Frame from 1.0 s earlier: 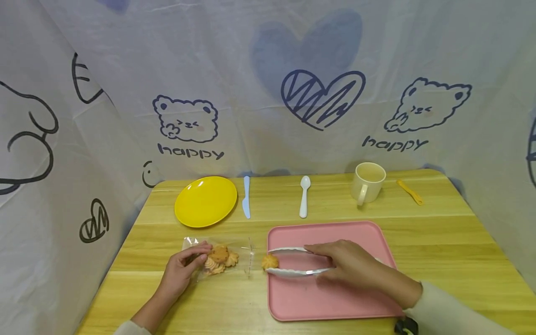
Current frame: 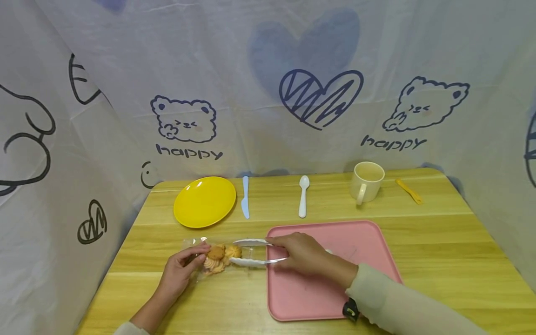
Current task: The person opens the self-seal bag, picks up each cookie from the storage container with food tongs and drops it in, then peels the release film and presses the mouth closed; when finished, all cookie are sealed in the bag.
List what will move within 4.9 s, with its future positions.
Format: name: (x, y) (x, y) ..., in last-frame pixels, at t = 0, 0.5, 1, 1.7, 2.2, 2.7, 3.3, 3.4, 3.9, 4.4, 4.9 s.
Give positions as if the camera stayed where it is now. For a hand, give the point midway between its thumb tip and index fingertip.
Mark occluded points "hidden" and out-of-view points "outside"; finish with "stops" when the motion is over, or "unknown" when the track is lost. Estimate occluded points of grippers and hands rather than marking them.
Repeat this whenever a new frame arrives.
white-tipped food tongs: (278, 251) (279, 253) (294, 257) (363, 263) (416, 264) (442, 271) (451, 270) (452, 270) (456, 272) stops
left hand: (209, 248) (209, 248) (209, 247) (209, 247) (209, 247) (209, 247) (209, 248) (209, 247) (209, 247) (207, 246) (198, 240)
right hand: (267, 248) (269, 249) (285, 251) (351, 255) (401, 255) (431, 252) (441, 251) (442, 251) (446, 252) (443, 242) (399, 235)

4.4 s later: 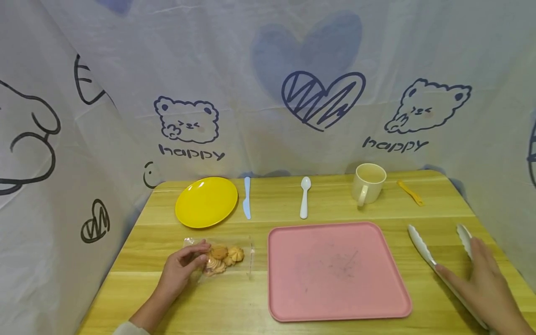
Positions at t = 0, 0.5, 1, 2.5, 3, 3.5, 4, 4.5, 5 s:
left hand: (209, 246) (199, 240) (201, 237) (250, 234) stops
right hand: (445, 244) (401, 237) (337, 234) (252, 233) stops

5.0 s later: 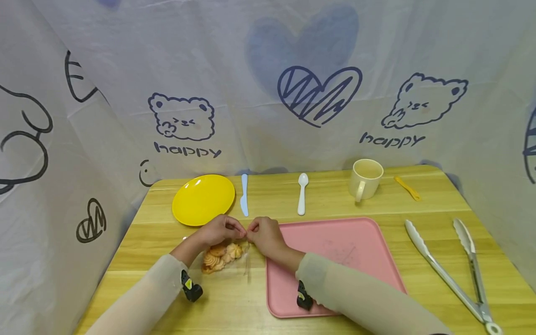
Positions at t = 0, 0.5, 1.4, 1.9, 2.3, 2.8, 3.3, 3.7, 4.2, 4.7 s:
thin release film strip: (249, 258) (249, 257) (249, 257) (250, 257) (251, 260) (252, 263) (252, 267) (252, 274) (259, 288) (260, 295)
right hand: (246, 230) (243, 232) (248, 231) (249, 231) (251, 237) (251, 246) (255, 257) (263, 271) (271, 290) (277, 300)

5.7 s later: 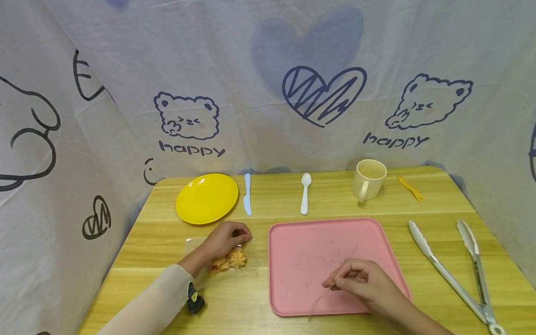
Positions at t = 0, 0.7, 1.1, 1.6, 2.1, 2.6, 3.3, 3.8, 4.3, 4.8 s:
clear self-seal cookie bag: (222, 258) (222, 257) (223, 257) (223, 257) (223, 257) (221, 258) (224, 266) (230, 257) (231, 241) (237, 234)
golden swirl cookie: (238, 258) (238, 258) (238, 258) (238, 258) (238, 258) (239, 253) (240, 248) (239, 243) (240, 239) hidden
thin release film strip: (317, 301) (422, 286) (414, 263) (413, 261) stops
left hand: (249, 234) (250, 234) (250, 234) (250, 233) (249, 232) (242, 222) (233, 217) (225, 211) (213, 203) (206, 197)
right hand: (329, 277) (403, 240) (396, 227) (391, 225) (390, 215) (308, 236) (248, 250) (246, 246) (251, 239) (253, 221)

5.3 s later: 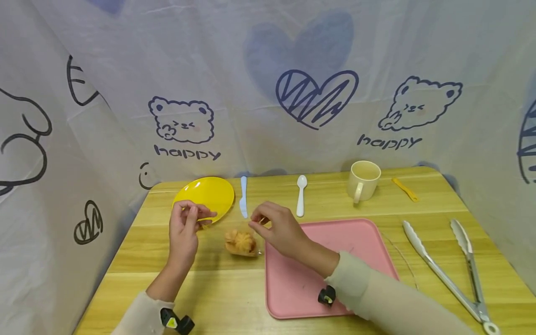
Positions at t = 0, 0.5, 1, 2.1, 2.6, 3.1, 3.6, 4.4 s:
left hand: (199, 204) (210, 214) (205, 216) (228, 221) (232, 225) (229, 225) (217, 224) (208, 220)
right hand: (249, 221) (250, 210) (254, 212) (232, 220) (232, 224) (236, 223) (247, 220) (252, 219)

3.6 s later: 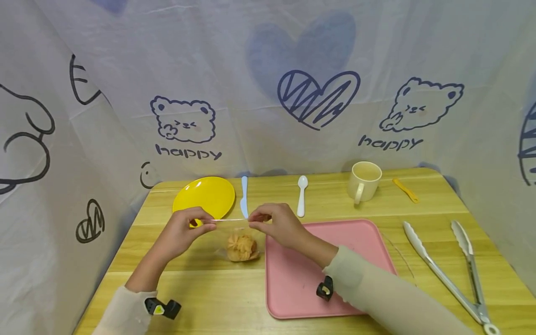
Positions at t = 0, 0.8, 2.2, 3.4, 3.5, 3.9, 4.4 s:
clear self-seal cookie bag: (238, 241) (235, 240) (236, 268) stops
left hand: (218, 223) (209, 220) (218, 234) (242, 248) stops
right hand: (248, 220) (253, 218) (254, 231) (240, 252) stops

